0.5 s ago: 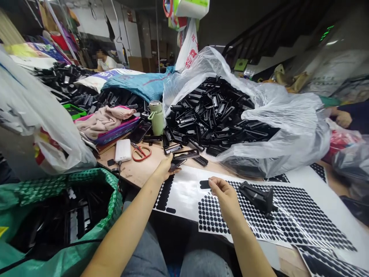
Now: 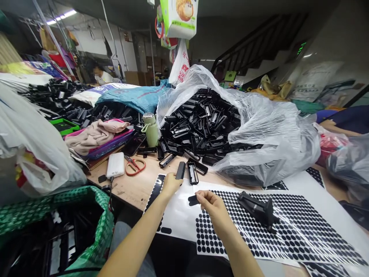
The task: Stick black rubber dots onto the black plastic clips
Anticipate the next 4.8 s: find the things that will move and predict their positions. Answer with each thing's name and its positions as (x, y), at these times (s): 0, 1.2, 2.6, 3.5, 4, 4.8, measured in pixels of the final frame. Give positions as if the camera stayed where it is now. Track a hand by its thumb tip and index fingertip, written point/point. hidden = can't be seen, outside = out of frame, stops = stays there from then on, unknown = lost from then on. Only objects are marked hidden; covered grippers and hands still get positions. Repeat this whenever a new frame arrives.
black plastic clip: (180, 171) (190, 204) (181, 210) (184, 206) (187, 164) (188, 222)
black plastic clip: (193, 172) (193, 172) (193, 172) (193, 172) (194, 167) (185, 207)
left hand: (183, 176)/(180, 175) (187, 196)/(186, 200) (175, 201)/(180, 205) (178, 200)/(181, 204) (197, 172)/(193, 169) (180, 199)/(187, 215)
right hand: (197, 194)/(199, 201) (191, 204)/(191, 212) (206, 205)/(208, 211) (189, 208)/(191, 213) (199, 219)/(198, 225) (202, 198)/(203, 204)

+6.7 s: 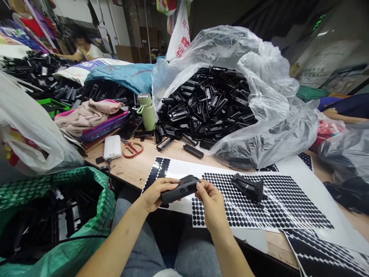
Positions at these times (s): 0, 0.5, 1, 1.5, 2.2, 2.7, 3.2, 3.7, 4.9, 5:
black plastic clip: (179, 192) (179, 192) (179, 193) (177, 194) (167, 186) (169, 191) (169, 192) hidden hidden hidden
black plastic clip: (164, 144) (164, 144) (164, 144) (164, 144) (164, 144) (164, 144) (164, 144) (164, 144) (177, 183) (175, 181)
left hand: (179, 185)/(182, 183) (178, 186)/(181, 183) (179, 187)/(182, 184) (176, 187)/(180, 184) (165, 179)/(169, 179) (170, 182)/(175, 180) (170, 184)/(174, 181) (76, 204)/(63, 194) (175, 177)/(175, 180) (173, 177)/(174, 179)
right hand: (199, 183)/(197, 189) (199, 184)/(196, 188) (198, 185)/(196, 189) (196, 183)/(200, 183) (201, 191)/(200, 193) (181, 182)/(181, 187) (179, 185)/(178, 190) (172, 192)/(177, 188) (204, 177)/(203, 178) (204, 177)/(204, 178)

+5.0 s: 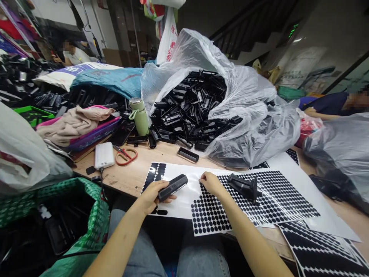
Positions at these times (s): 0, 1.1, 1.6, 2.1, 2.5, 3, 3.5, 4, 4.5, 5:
black plastic clip: (172, 187) (145, 141) (180, 181) (210, 188) (184, 193) (168, 198) (164, 178) stops
oblong black rubber pad: (162, 212) (162, 212) (162, 212) (162, 212) (162, 212) (162, 212) (162, 212) (163, 211) (159, 212) (174, 184)
left hand: (170, 182)/(171, 185) (138, 137)/(141, 137) (180, 175)/(182, 179) (212, 183)/(211, 182) (188, 185)/(191, 189) (171, 188)/(173, 193) (159, 177)/(161, 178) (161, 178)/(162, 180) (157, 179)/(160, 180) (156, 179)/(161, 179)
right hand: (201, 180)/(201, 181) (180, 178)/(183, 185) (189, 178)/(190, 182) (225, 188)/(230, 195) (200, 189)/(200, 194) (178, 190)/(178, 196) (164, 214)/(170, 204) (166, 214)/(167, 213) (167, 208)/(166, 208) (178, 181)/(185, 176)

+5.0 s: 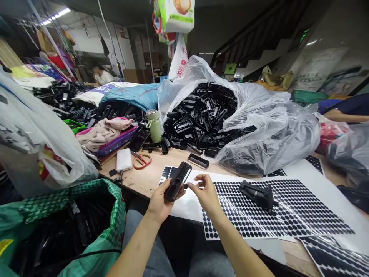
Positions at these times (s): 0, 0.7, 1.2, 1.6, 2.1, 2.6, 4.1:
black plastic clip: (178, 182) (184, 190) (185, 193) (186, 194) (187, 194) (187, 194) hidden
left hand: (170, 180)/(174, 180) (182, 184)/(181, 186) (183, 186)/(183, 189) (185, 186)/(185, 189) (186, 188)/(185, 191) (186, 188)/(185, 191) (191, 158)/(192, 159)
right hand: (190, 182)/(196, 179) (185, 192)/(188, 198) (185, 192)/(187, 199) (187, 193)/(188, 200) (188, 194)/(190, 201) (188, 195)/(190, 201) (204, 199)/(205, 200)

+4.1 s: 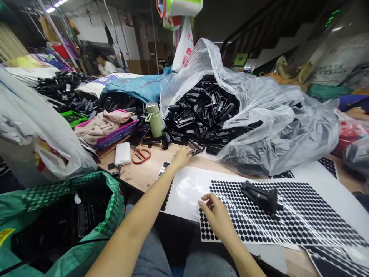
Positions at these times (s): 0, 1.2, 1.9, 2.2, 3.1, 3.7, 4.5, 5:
black plastic clip: (194, 152) (178, 192) (167, 190) (166, 190) (166, 191) (168, 197) (173, 201) (147, 207)
left hand: (190, 155)/(191, 155) (180, 182)/(182, 187) (168, 184)/(169, 186) (168, 184)/(169, 186) (167, 184)/(169, 186) (170, 188)/(171, 193) (174, 192)/(171, 198) (147, 195)/(147, 203)
right hand: (201, 198)/(202, 200) (189, 186)/(189, 191) (174, 164)/(176, 163) (176, 165)/(179, 163) (175, 162)/(174, 162) (187, 189)/(192, 192) (192, 192)/(195, 197) (180, 190)/(190, 184)

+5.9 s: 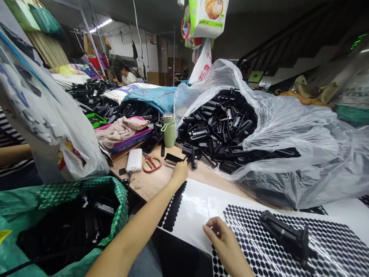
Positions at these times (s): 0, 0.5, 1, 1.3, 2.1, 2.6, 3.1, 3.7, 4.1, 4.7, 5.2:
black plastic clip: (175, 160) (187, 175) (167, 164) (164, 179) (182, 208) (189, 216) (193, 221) (196, 224) (199, 217) (199, 218) (188, 216)
left hand: (184, 168)/(187, 165) (180, 179)/(183, 177) (162, 166)/(162, 168) (161, 177)/(161, 177) (179, 200)/(183, 202) (189, 207)/(193, 212) (194, 211)/(197, 217) (196, 213)/(199, 219) (194, 211)/(199, 215) (196, 210)/(202, 215) (181, 210)/(186, 212)
right hand: (205, 225)/(207, 235) (196, 197)/(196, 198) (186, 184)/(189, 180) (187, 182)/(190, 180) (187, 208)/(190, 216) (195, 216)/(196, 226) (198, 221)/(199, 231) (202, 223)/(201, 231) (218, 210)/(219, 208) (215, 215)/(215, 221) (200, 218)/(205, 216)

